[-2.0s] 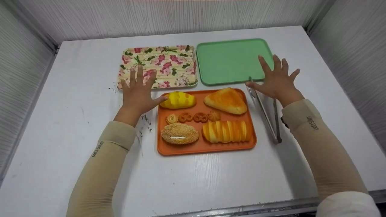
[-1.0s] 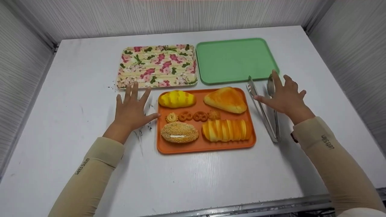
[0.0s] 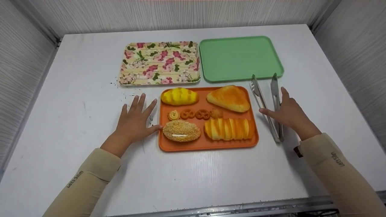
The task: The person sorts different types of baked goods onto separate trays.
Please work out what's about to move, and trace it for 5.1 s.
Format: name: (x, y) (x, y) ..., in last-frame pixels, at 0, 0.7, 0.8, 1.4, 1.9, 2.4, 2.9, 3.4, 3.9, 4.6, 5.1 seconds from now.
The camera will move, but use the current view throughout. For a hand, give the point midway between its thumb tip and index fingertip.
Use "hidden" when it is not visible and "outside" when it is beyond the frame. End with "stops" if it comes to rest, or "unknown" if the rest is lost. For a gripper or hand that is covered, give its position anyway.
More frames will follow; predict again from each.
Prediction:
metal tongs: (271, 108) (272, 109) (272, 109) (275, 107) (277, 103) (275, 100) (269, 104) (261, 106) (258, 108) (261, 104) (262, 89)
triangular bread: (230, 98) (230, 98) (230, 98) (230, 98) (230, 98) (230, 98) (230, 98) (230, 98) (230, 98) (231, 96) (234, 81)
right hand: (269, 95) (268, 97) (268, 97) (270, 96) (273, 92) (269, 89) (262, 96) (254, 101) (249, 103) (253, 99) (256, 86)

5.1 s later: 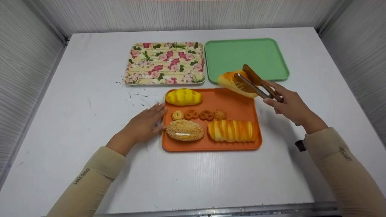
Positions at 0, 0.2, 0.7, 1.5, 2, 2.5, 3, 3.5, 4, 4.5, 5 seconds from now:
metal tongs: (267, 92) (269, 87) (272, 75) (275, 65) (277, 62) (276, 64) (278, 61) (273, 59) (269, 75) (267, 93) (268, 109)
triangular bread: (239, 83) (243, 78) (251, 64) (258, 54) (263, 50) (263, 53) stops
right hand: (261, 88) (263, 83) (268, 68) (271, 56) (275, 53) (273, 55) (275, 53) (271, 54) (265, 68) (263, 88) (264, 104)

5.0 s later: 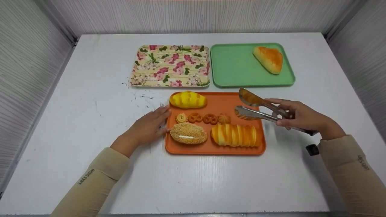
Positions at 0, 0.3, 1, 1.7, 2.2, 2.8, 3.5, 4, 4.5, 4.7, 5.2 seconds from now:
metal tongs: (273, 115) (272, 123) (271, 133) (270, 130) (271, 116) (271, 91) (266, 68) (261, 61) (258, 63) stops
long ridged orange loaf: (236, 135) (236, 135) (236, 135) (237, 133) (237, 115) (239, 82) (244, 58) (245, 52) (244, 55) stops
right hand: (269, 110) (268, 119) (267, 130) (267, 128) (268, 114) (266, 87) (263, 63) (258, 56) (253, 57) stops

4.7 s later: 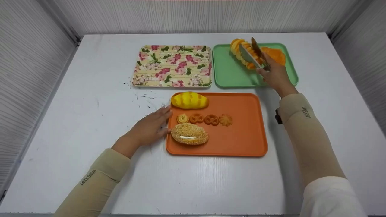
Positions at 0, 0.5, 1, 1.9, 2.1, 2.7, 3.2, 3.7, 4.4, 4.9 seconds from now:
metal tongs: (261, 63) (261, 65) (262, 65) (255, 64) (248, 70) (231, 89) (224, 99) (223, 102) (223, 102) (229, 90)
small yellow striped bread: (189, 101) (189, 101) (189, 101) (189, 101) (189, 101) (189, 101) (189, 101) (189, 101) (190, 101) (196, 83)
right hand: (256, 57) (257, 58) (259, 58) (252, 59) (244, 64) (225, 84) (218, 95) (216, 99) (217, 99) (224, 87)

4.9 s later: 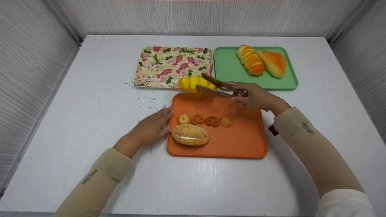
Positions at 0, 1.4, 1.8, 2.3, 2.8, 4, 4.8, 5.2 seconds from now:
metal tongs: (230, 92) (247, 71) (247, 72) (246, 74) (251, 71) (239, 86) (228, 115) (227, 126)
small yellow striped bread: (197, 84) (228, 57) (230, 58) stops
right hand: (225, 89) (243, 66) (244, 66) (243, 68) (247, 63) (233, 82) (224, 112) (222, 121)

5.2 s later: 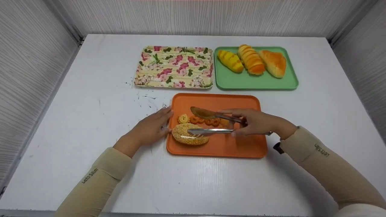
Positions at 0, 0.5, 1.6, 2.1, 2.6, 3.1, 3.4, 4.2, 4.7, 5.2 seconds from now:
metal tongs: (227, 125) (225, 132) (229, 119) (245, 97) (254, 85) (258, 83) (258, 84) (262, 79) (262, 87) (258, 103)
oval sesame bun: (191, 134) (191, 134) (196, 117) (211, 91) (226, 79) (233, 75) stops
right hand: (222, 121) (220, 129) (226, 116) (240, 95) (250, 84) (253, 80) (253, 80) (257, 75) (256, 83) (250, 99)

